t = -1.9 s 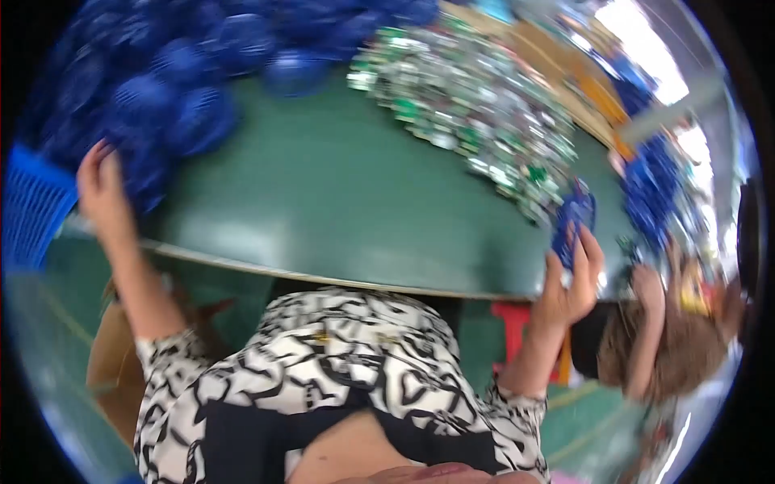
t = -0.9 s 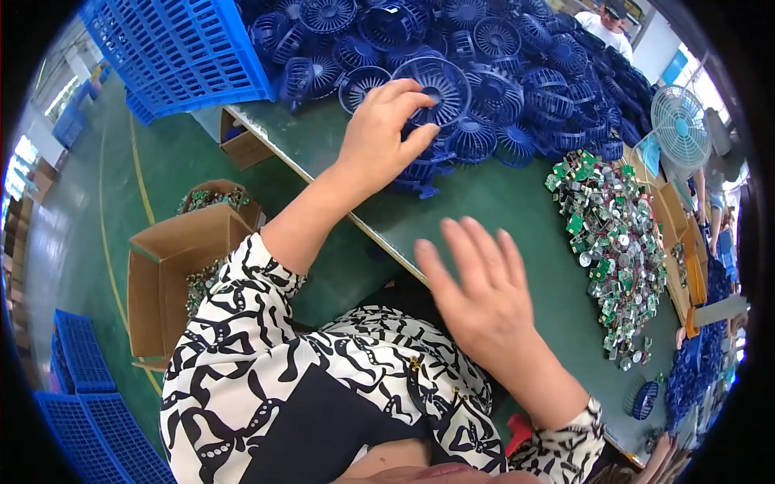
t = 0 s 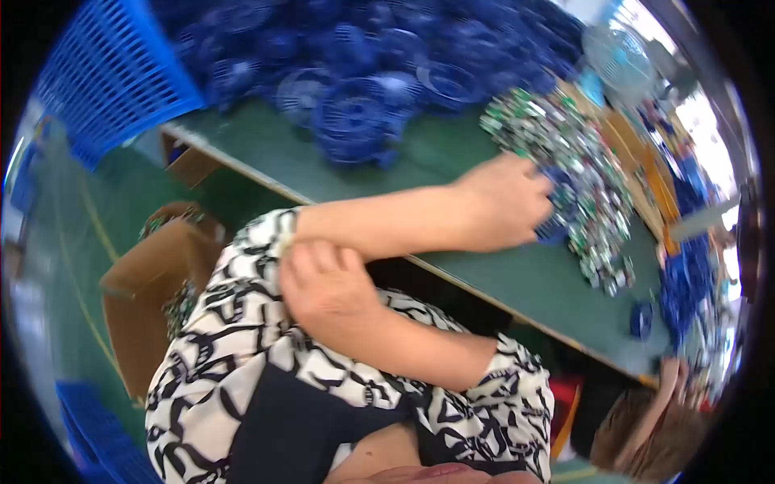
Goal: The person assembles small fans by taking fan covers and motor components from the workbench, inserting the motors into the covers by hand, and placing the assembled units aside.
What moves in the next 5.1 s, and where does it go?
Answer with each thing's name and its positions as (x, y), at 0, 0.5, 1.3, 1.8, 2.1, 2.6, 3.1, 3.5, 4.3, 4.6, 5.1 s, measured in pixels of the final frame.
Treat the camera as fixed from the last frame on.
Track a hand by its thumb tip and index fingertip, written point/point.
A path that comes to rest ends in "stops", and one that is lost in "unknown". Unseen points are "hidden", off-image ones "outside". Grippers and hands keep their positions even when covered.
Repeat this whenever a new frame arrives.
blue fan cover: (551, 206) (552, 193) (515, 249) (517, 267) (513, 299) (512, 274) (512, 282) (511, 281) (511, 283) (560, 281) (637, 315)
small motor with wired circuit board: hidden (622, 294) (620, 278) (650, 255) (644, 252) (554, 281) (539, 275) (507, 269) (509, 273) hidden hidden
blue fan cover: (354, 111) (354, 111) (354, 111) (354, 111) (354, 111) (354, 111) (354, 111) (354, 111) (354, 111) (354, 111) (421, 147)
left hand: (527, 239)/(526, 214) (536, 216)/(546, 194) (483, 271)/(506, 237) (475, 276)/(499, 256) (470, 288)/(491, 282) (472, 270)/(487, 259) (472, 274)/(486, 265) (468, 277)/(484, 266) (470, 273)/(487, 265) (454, 221)/(473, 201) (378, 118)/(396, 99)
right hand: (298, 291)/(292, 258) (335, 306)/(332, 275) (615, 277)/(623, 275) (655, 250)/(648, 250) (649, 250)/(638, 236) (551, 287)/(556, 275) (531, 293)/(541, 270) (513, 292)/(509, 268) (493, 320)/(504, 281) (542, 311)/(561, 283) (633, 320)/(644, 312)

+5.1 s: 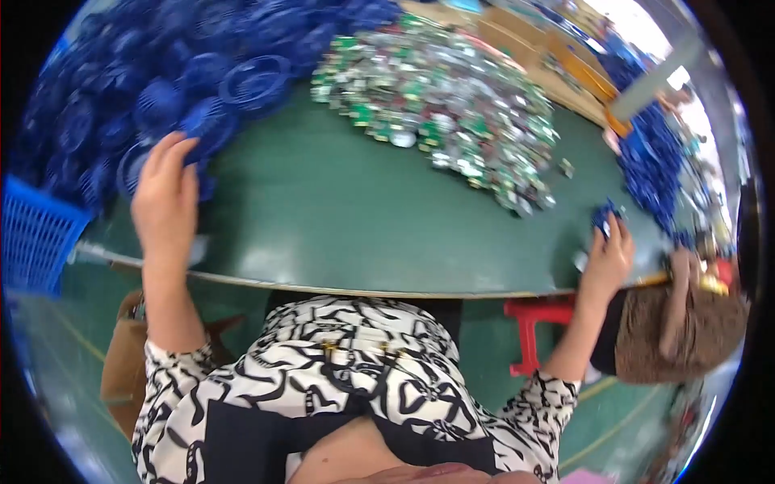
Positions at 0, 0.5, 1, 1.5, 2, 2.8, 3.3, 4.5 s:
blue fan cover: (221, 174) (306, 181) (336, 212) (366, 246) (367, 264) (377, 263) (502, 235) (600, 226)
small motor with wired circuit board: hidden (546, 202) (549, 249) (544, 241) (376, 264) (377, 261) hidden hidden
blue fan cover: (256, 82) (256, 82) (256, 82) (256, 82) (256, 82) (256, 82) (259, 83) (367, 236)
left hand: (183, 168)/(188, 141) (288, 226)/(305, 218) (322, 263)/(344, 256) (321, 261)/(329, 243) (327, 275)/(336, 259) (331, 277)/(335, 259) (254, 136)/(259, 91) (327, 280)/(346, 271)
right hand: (602, 230)/(612, 216) (548, 203)/(556, 196) (543, 250)/(555, 235) (537, 247)/(541, 233) (383, 279)/(372, 252) (379, 318)/(368, 269) (478, 274)/(500, 240) (569, 143)/(565, 145)

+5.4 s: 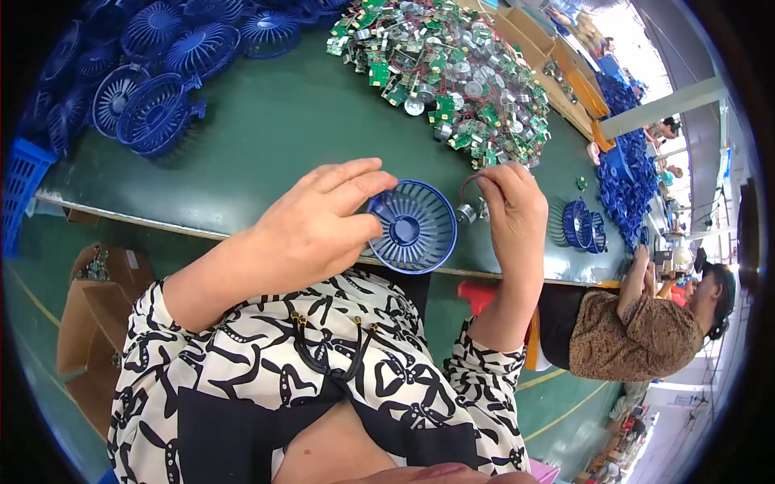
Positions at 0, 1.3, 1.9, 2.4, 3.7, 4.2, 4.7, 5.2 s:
blue fan cover: (411, 226) (400, 231) (403, 231) (481, 232) (584, 223) stops
small motor with wired circuit board: (466, 214) (401, 232) (393, 227) (479, 234) hidden hidden hidden hidden
blue fan cover: hidden hidden hidden hidden hidden (195, 12) (300, 190) (305, 176)
small motor with wired circuit board: hidden hidden hidden hidden hidden (508, 120) (516, 196) (543, 224)
left hand: (351, 242)/(369, 229) (343, 241)/(359, 224) (345, 242)/(360, 228) (206, 81)/(210, 30) (202, 40)/(224, 7) (156, 1)/outside (295, 154)/(326, 139) (281, 206)/(304, 132)
right hand: (488, 181)/(488, 174) (400, 247)/(402, 219) (380, 289)/(391, 236) (447, 266)/(470, 237) (538, 208)/(548, 190) (510, 119)/(513, 122) (551, 185)/(552, 190) (581, 220)/(571, 222)

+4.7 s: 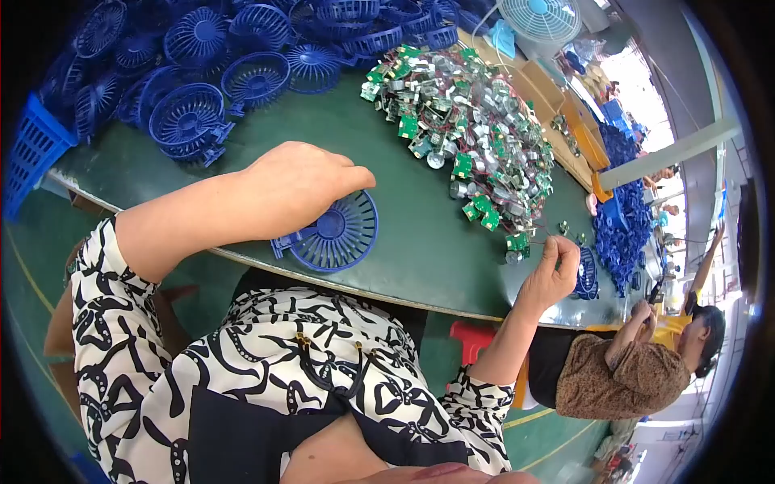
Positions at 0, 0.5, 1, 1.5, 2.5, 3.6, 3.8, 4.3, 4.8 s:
blue fan cover: (332, 227) (343, 217) (364, 229) (371, 249) (388, 272) (392, 276) stops
small motor with wired circuit board: (518, 247) (541, 272) (441, 267) (444, 265) (392, 270) (389, 278) stops
left hand: (331, 194)/(360, 184) (317, 241)/(347, 178) (317, 258)/(353, 226) (313, 248)/(334, 233) (338, 271)/(353, 256) (341, 274)/(352, 267) (343, 283)/(354, 272) stops
right hand: (550, 238)/(550, 242) (575, 270)/(566, 271) (471, 234)/(477, 226) (429, 271)/(448, 258) (384, 288)/(393, 262) (387, 312)/(397, 270) (393, 291)/(396, 263) (389, 288)/(398, 268) (381, 297)/(395, 264)

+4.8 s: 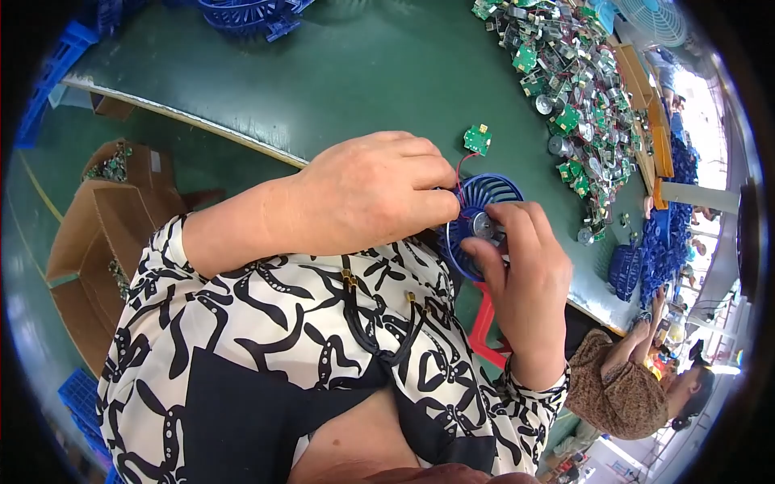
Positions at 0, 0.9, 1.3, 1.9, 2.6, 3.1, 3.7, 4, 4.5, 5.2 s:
blue fan cover: (486, 226) (488, 213) (643, 263) (626, 269) stops
small motor with wired circuit board: (483, 225) (502, 219) (649, 269) hidden hidden hidden hidden hidden hidden hidden
blue fan cover: (246, 10) (246, 10) outside (492, 156) (501, 168) (495, 240) (479, 261) (481, 257) (481, 256) (485, 237)
small motor with wired circuit board: hidden hidden hidden hidden (591, 208) (564, 243) (551, 211) (553, 214) (526, 237) (524, 247)
left hand: (424, 221)/(441, 209) (255, 17)/outside (303, 2)/outside (438, 187)/(466, 191) (443, 182)/(469, 162) (434, 215)/(458, 212) (418, 237)/(445, 230) (421, 232)/(445, 224) (420, 233)/(444, 222) (421, 218)/(447, 209)
right hand: (465, 246)/(493, 211) (468, 266)/(505, 238) (630, 272)/(649, 269) (612, 234)/(623, 226) (616, 195)/(617, 192) (573, 233)/(576, 232) (543, 218)/(559, 199) (541, 213)/(561, 197) (527, 236)/(532, 228) (506, 252)/(531, 228)

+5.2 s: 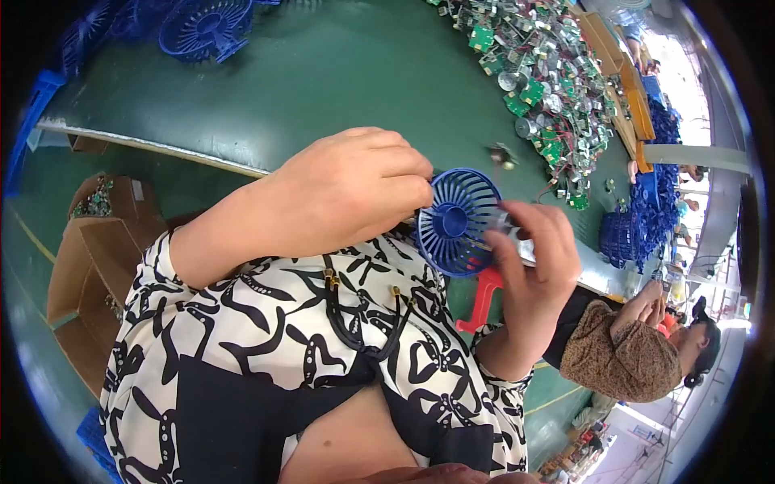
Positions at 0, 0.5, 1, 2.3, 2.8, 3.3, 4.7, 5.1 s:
blue fan cover: (459, 221) (458, 220) (460, 221) (596, 242) stops
small motor with wired circuit board: (503, 226) (459, 220) (461, 220) hidden hidden hidden hidden hidden
blue fan cover: (206, 27) (206, 27) (206, 27) (235, 9) (396, 121) (433, 114) (429, 245) (432, 235)
small motor with wired circuit board: (547, 214) (547, 214) (547, 214) (547, 214) (546, 213) (537, 206) (499, 203) (503, 207)
left hand: (393, 212)/(416, 199) (397, 212)/(418, 199) (398, 209)/(421, 197) (250, 45)/(244, 22) (360, 198)/(381, 164) (376, 183)/(401, 146) (363, 226)/(387, 211) (366, 218)/(383, 203)
right hand: (485, 234)/(507, 206) (455, 238)/(456, 205) (454, 243)/(461, 204) (587, 247)/(604, 240) (534, 213)/(549, 203) (570, 149)/(577, 146) (483, 199)/(497, 181) (487, 208)/(508, 194)

